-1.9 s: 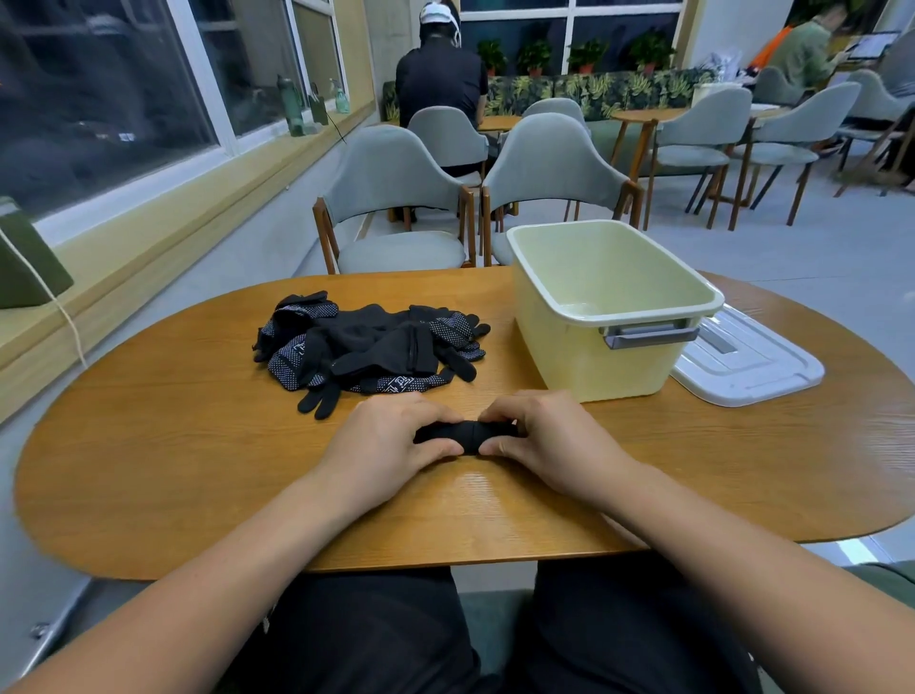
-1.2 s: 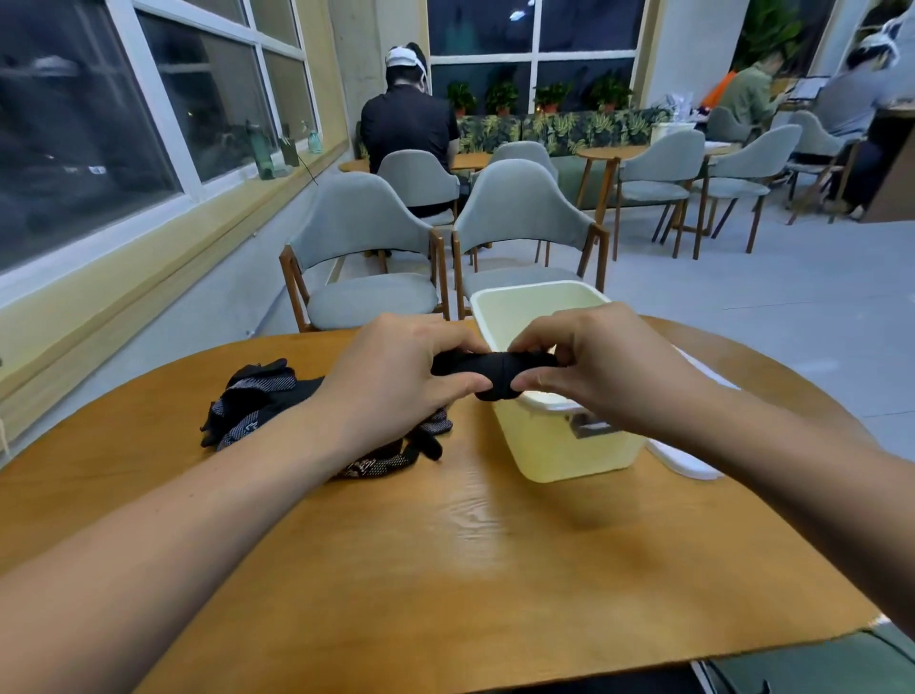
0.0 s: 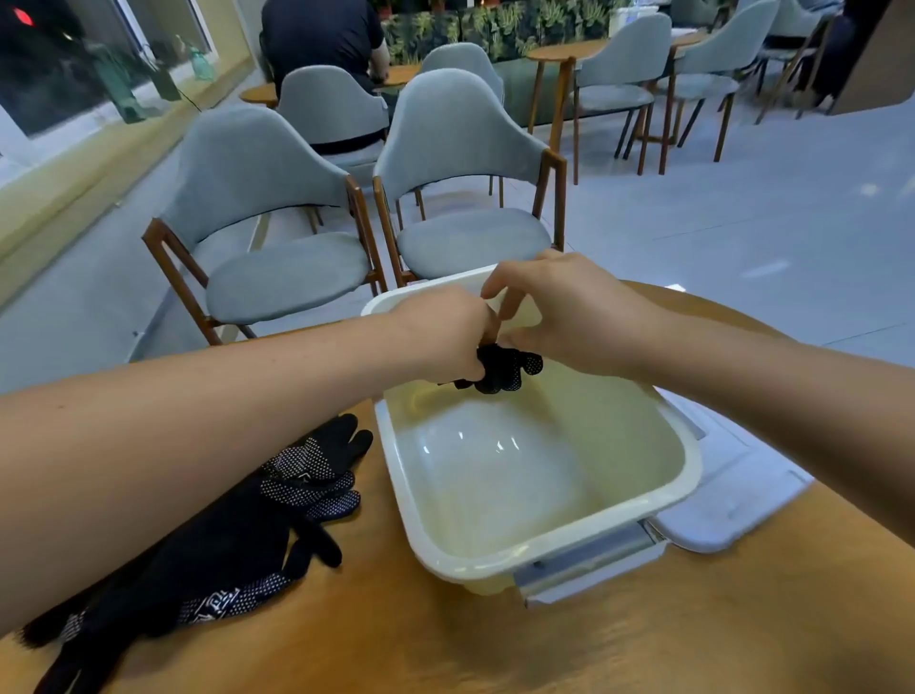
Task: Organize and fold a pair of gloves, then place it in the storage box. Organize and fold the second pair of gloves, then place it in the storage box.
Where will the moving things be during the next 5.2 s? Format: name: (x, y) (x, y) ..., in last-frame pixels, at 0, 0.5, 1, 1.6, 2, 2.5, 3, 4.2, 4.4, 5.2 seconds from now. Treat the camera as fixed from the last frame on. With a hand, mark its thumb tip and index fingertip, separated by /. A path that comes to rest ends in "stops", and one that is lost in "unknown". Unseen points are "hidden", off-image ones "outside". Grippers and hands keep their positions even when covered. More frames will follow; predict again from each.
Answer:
rolled pair of black gloves: (493, 366) (490, 379) (480, 392) stops
black glove with white grip dots: (297, 469) (297, 469) (297, 469) (297, 469) (297, 469) (297, 469) (303, 476) (171, 535) (181, 602) outside
left hand: (479, 359)/(484, 345) (479, 369)/(482, 350) (472, 364)/(455, 366) (359, 334)/(338, 340) (260, 462)/(243, 453) (275, 451)/(286, 446) (295, 460)/(315, 451) (124, 435)/(83, 477) (125, 519)/(92, 565) outside
right hand: (506, 334)/(487, 292) (523, 299)/(496, 289) (530, 284)/(503, 285) (453, 313)/(431, 311) (334, 463)/(323, 441) (309, 669)/(310, 661) (331, 646)/(324, 619) (306, 657)/(326, 639) (274, 691)/(319, 680) (313, 580)/(215, 627)

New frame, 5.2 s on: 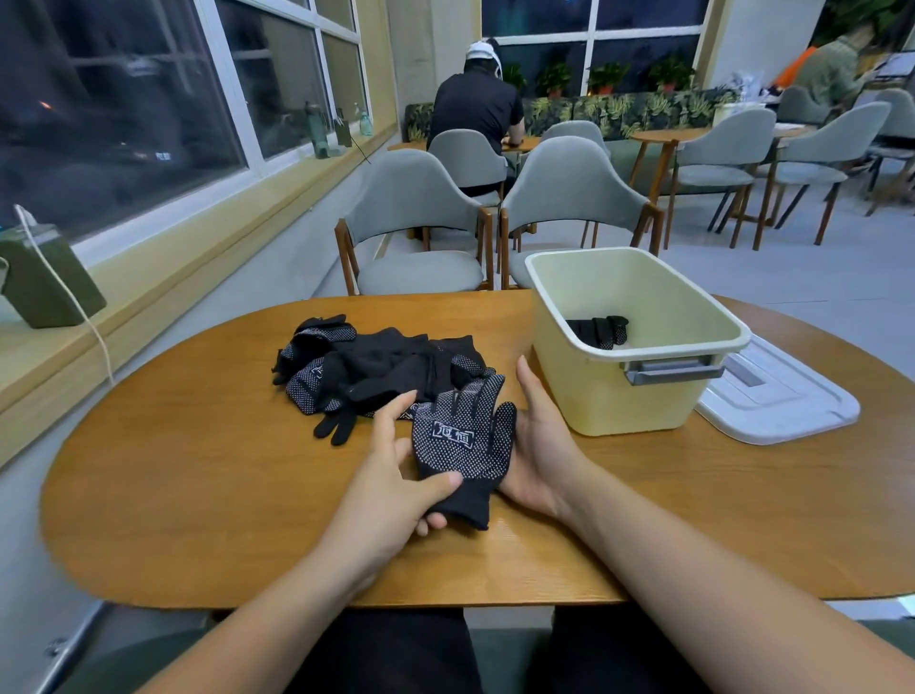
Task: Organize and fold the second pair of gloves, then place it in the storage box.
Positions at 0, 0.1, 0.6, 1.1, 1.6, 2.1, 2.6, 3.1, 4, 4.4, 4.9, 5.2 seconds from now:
black glove with white grip dots: (462, 446) (462, 456) (459, 484) (454, 492) (445, 498) stops
black glove with white grip dots: (429, 361) (429, 361) (429, 361) (429, 361) (429, 361) (429, 361) (429, 361) (471, 364) (481, 345) (465, 298) (460, 273) (460, 296)
left hand: (459, 474)/(423, 394) (460, 488)/(435, 399) (474, 542)/(460, 466) (465, 531)/(451, 467) (439, 525)/(443, 468) (441, 454)/(442, 439) (461, 353)/(464, 349) (462, 337)/(461, 328) (453, 322)/(451, 304) (450, 268)/(452, 246) (437, 216)/(439, 193) (426, 230)/(443, 234)
right hand: (511, 359)/(438, 394) (506, 359)/(437, 398) (498, 350)/(445, 396) (461, 430)/(449, 408) (448, 533)/(449, 445) (449, 526)/(450, 439) (457, 509)/(458, 446) (461, 501)/(464, 449) (460, 500)/(464, 453) (459, 498)/(462, 454) (464, 486)/(461, 453) (464, 488)/(461, 453)

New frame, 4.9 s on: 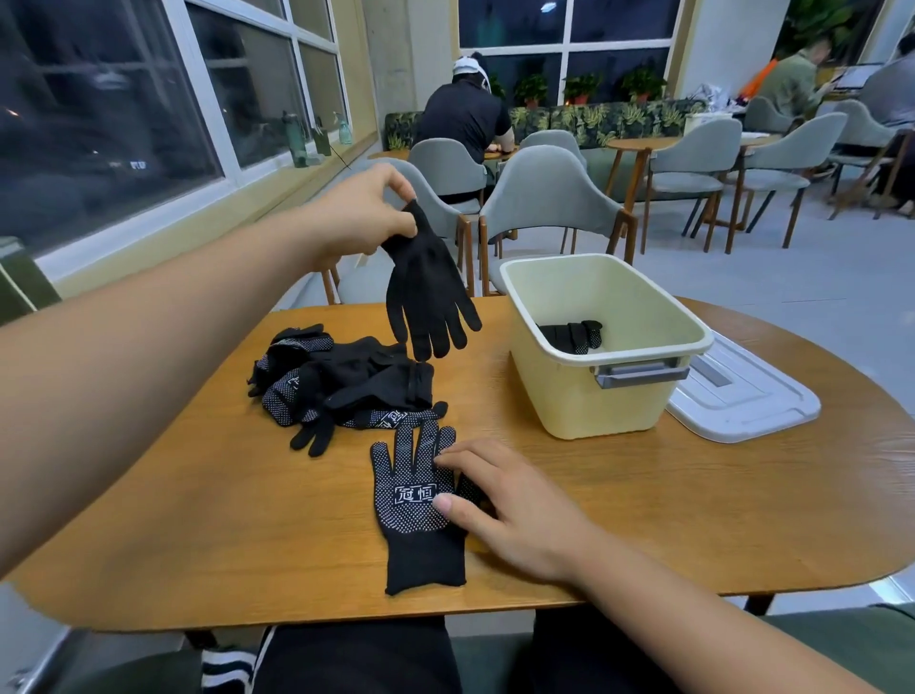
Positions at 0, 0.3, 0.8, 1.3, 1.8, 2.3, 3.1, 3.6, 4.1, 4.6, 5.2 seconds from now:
black glove with white grip dots: (426, 283) (423, 306) (409, 331) (382, 353) (400, 385) (405, 440) (411, 494) (414, 503) (401, 507) (389, 518) (386, 519)
left hand: (409, 226)/(411, 203) (398, 240)/(416, 244) (394, 288)/(406, 283) (396, 293)/(391, 288) (407, 384)/(411, 377) (422, 501)/(432, 495) (436, 544)/(438, 539) (374, 463)/(380, 460) (392, 533)/(381, 527) (396, 575)/(389, 562) (397, 578)/(390, 554)
right hand: (440, 493)/(438, 460) (440, 495)/(438, 460) (459, 470)/(444, 448) (468, 369)/(399, 418) (470, 323)/(390, 372) (460, 346)/(394, 405) (472, 364)/(446, 379) (438, 503)/(439, 484) (423, 567)/(422, 535) (433, 556)/(443, 548) (425, 566)/(432, 561)

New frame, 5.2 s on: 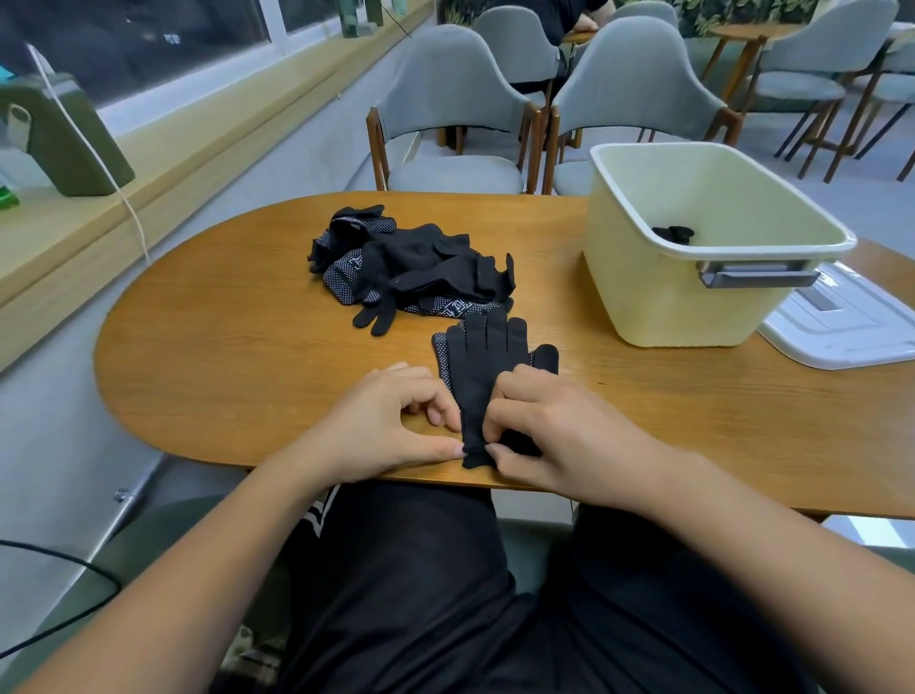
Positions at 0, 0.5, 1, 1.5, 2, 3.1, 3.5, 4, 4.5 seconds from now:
left hand: (464, 451)/(457, 429) (472, 464)/(466, 433) (471, 465)/(464, 454) (475, 469)/(466, 458) (436, 322)/(443, 321) (433, 310)/(440, 316) (438, 319)/(443, 323) (466, 322)/(463, 319) (457, 321)/(456, 319)
right hand: (493, 443)/(499, 440) (505, 446)/(507, 427) (536, 452)/(544, 444) (537, 444)/(547, 445) (505, 440)/(512, 439) (509, 430)/(519, 438) (503, 437)/(511, 444) (500, 460)/(509, 454) (501, 459)/(509, 455)

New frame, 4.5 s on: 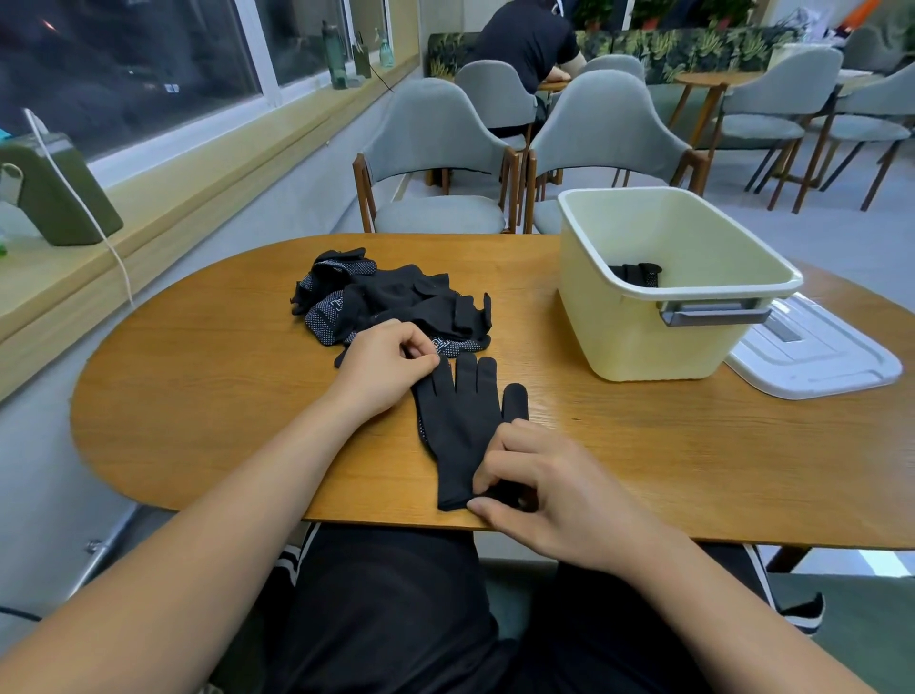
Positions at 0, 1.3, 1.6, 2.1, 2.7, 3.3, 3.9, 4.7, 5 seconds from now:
black glove with white grip dots: (423, 432) (423, 432) (440, 434) (471, 436) (471, 433) (470, 431) (465, 433) stops
left hand: (435, 360)/(434, 359) (430, 373)/(438, 363) (462, 471)/(465, 459) (467, 519)/(465, 493) (455, 463)/(456, 460) (454, 485)/(469, 469) (442, 462)/(448, 462) (447, 477)/(459, 460) (453, 473)/(458, 449)
right hand: (474, 501)/(483, 496) (475, 515)/(484, 501) (475, 508)/(484, 495) (475, 501)/(491, 490) (489, 472)/(496, 471) (500, 459)/(494, 460) (491, 471)/(495, 463) (502, 462)/(490, 454) (493, 472)/(488, 451)

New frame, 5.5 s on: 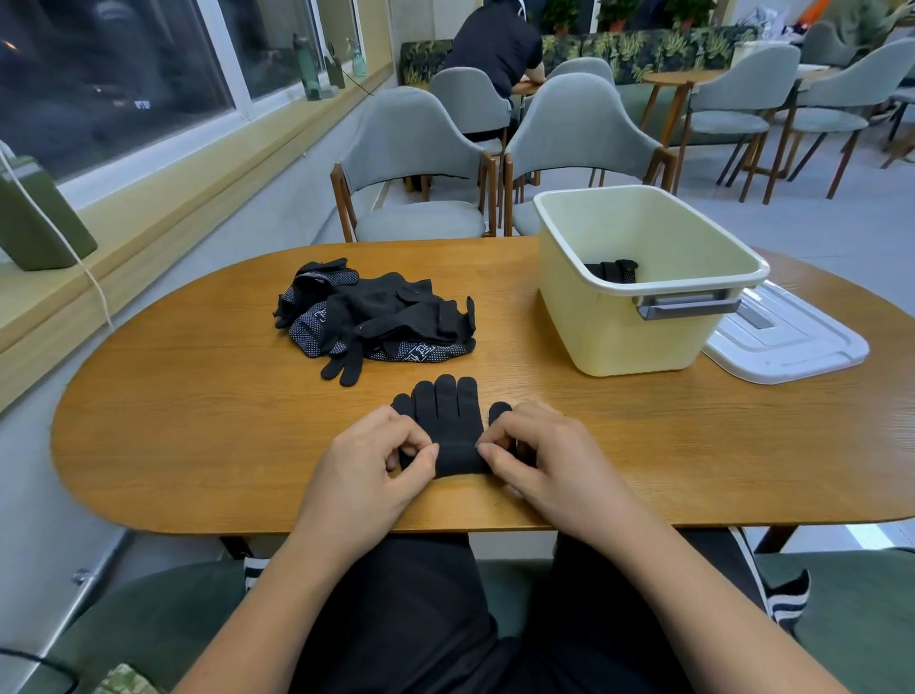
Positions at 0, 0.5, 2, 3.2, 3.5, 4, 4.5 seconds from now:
black glove with white grip dots: (450, 432) (450, 431) (452, 437) (454, 440) (454, 439) (456, 451) (457, 436)
left hand: (432, 450)/(428, 462) (425, 455)/(445, 450) (423, 459)/(440, 448) (425, 438)/(437, 426) (425, 448)/(437, 434) (431, 474)/(443, 439) (432, 436)/(440, 413)
right hand: (486, 450)/(486, 456) (493, 445)/(479, 442) (496, 450)/(485, 444) (487, 438)/(482, 432) (488, 434)/(481, 417) (481, 465)/(488, 440) (489, 433)/(489, 416)

